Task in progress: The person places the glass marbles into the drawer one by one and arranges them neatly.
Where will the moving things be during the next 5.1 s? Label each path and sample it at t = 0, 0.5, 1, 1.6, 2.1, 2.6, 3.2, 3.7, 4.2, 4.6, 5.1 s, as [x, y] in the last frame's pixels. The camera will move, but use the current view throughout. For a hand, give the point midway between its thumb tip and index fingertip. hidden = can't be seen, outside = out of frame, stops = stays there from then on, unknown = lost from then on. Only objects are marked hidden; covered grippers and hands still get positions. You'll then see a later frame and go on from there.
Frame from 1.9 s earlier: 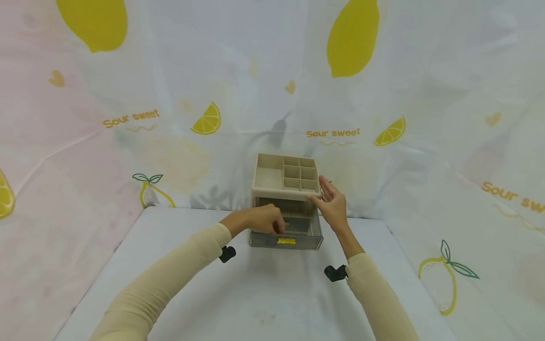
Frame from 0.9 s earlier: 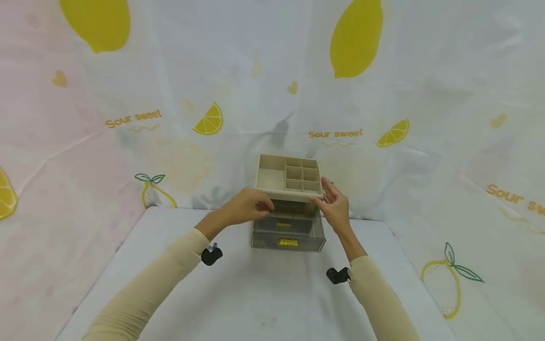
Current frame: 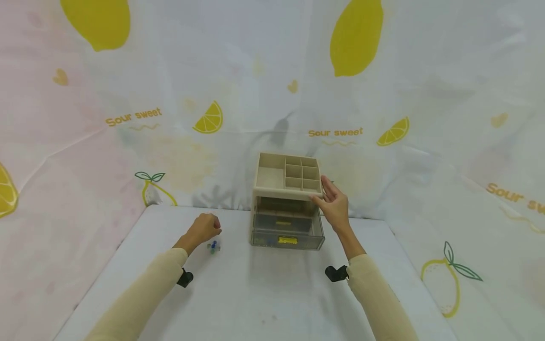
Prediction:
clear glass marble: [215, 242] hidden hidden [226, 216] [253, 191] [285, 211] [298, 229] hidden hidden hidden hidden
left hand: [215, 232] [215, 242] [213, 243] [221, 217] [248, 193] [281, 211] [293, 231] [292, 237] [293, 235] [271, 215] [222, 217]

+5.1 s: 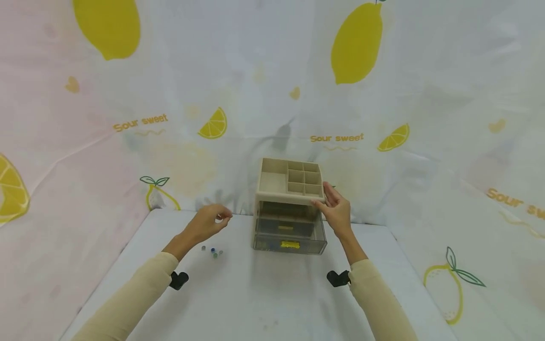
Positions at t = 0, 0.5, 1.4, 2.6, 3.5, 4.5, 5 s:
pale green glass marble: [204, 247] [204, 247] [207, 248] [263, 200] [299, 231] hidden hidden
left hand: [225, 220] [203, 246] [202, 251] [256, 203] [294, 232] [297, 240] [298, 239]

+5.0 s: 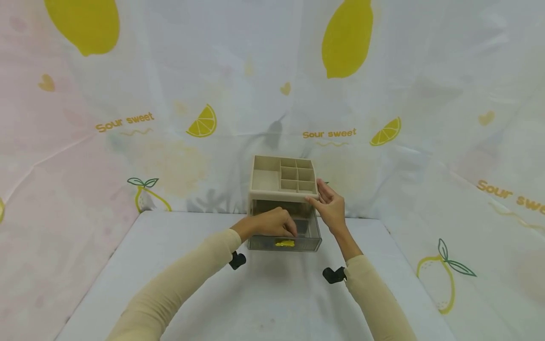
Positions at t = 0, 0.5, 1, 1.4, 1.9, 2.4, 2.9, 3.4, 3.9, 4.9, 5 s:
blue glass marble: hidden hidden hidden hidden [206, 250] [206, 250] [222, 204] [270, 203] [297, 221] hidden hidden
left hand: [291, 239] [272, 217] [216, 229] [202, 248] [201, 252] [200, 251] [218, 206] [266, 205] [292, 222] [295, 240] [294, 241]

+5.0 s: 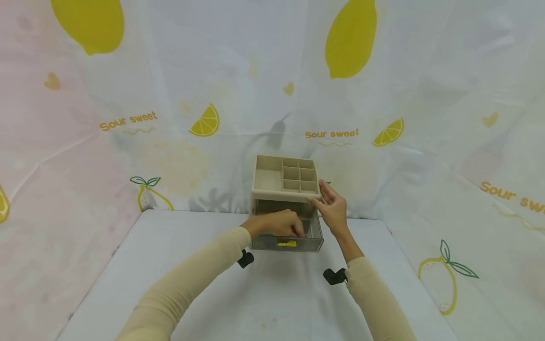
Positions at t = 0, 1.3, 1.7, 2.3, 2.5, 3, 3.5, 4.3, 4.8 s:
green glass marble: [210, 256] [210, 256] [210, 256] [210, 256] [210, 254] [210, 255] [212, 240] [262, 203] [291, 221]
left hand: [296, 240] [240, 210] [212, 230] [207, 255] [207, 259] [206, 259] [208, 243] [256, 207] [287, 221]

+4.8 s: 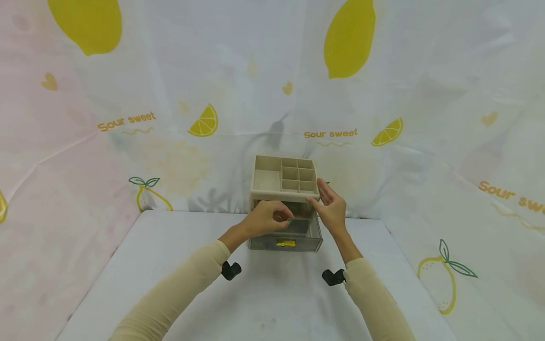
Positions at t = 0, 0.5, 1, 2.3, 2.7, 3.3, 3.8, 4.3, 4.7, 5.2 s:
green glass marble: [290, 221] [305, 234] hidden hidden hidden hidden hidden hidden hidden hidden
gray glass marble: [215, 252] [215, 252] [215, 252] [215, 252] [215, 252] [215, 252] [217, 251] [217, 222] [241, 192] [288, 204]
left hand: [286, 221] [297, 235] [295, 239] [271, 215] [229, 214] [215, 249] [212, 254] [211, 223] [236, 193] [285, 207]

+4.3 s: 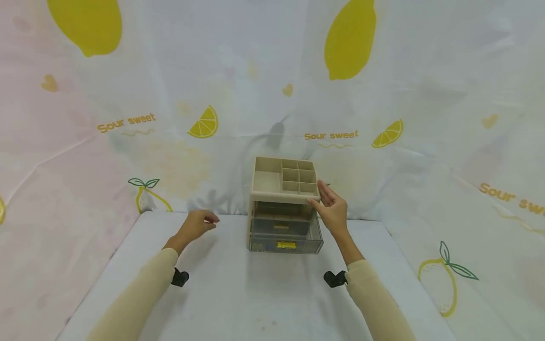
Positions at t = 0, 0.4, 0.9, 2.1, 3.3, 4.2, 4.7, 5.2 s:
gray glass marble: [217, 224] [241, 193] [288, 206] hidden hidden hidden hidden hidden
clear drawer with yellow handle: [285, 240] [285, 240] [285, 240] [285, 240] [286, 240] [285, 230] [284, 223] [283, 219]
left hand: [211, 225] [236, 195] [285, 209] [303, 243] [288, 259] [287, 236] [288, 227] [288, 220]

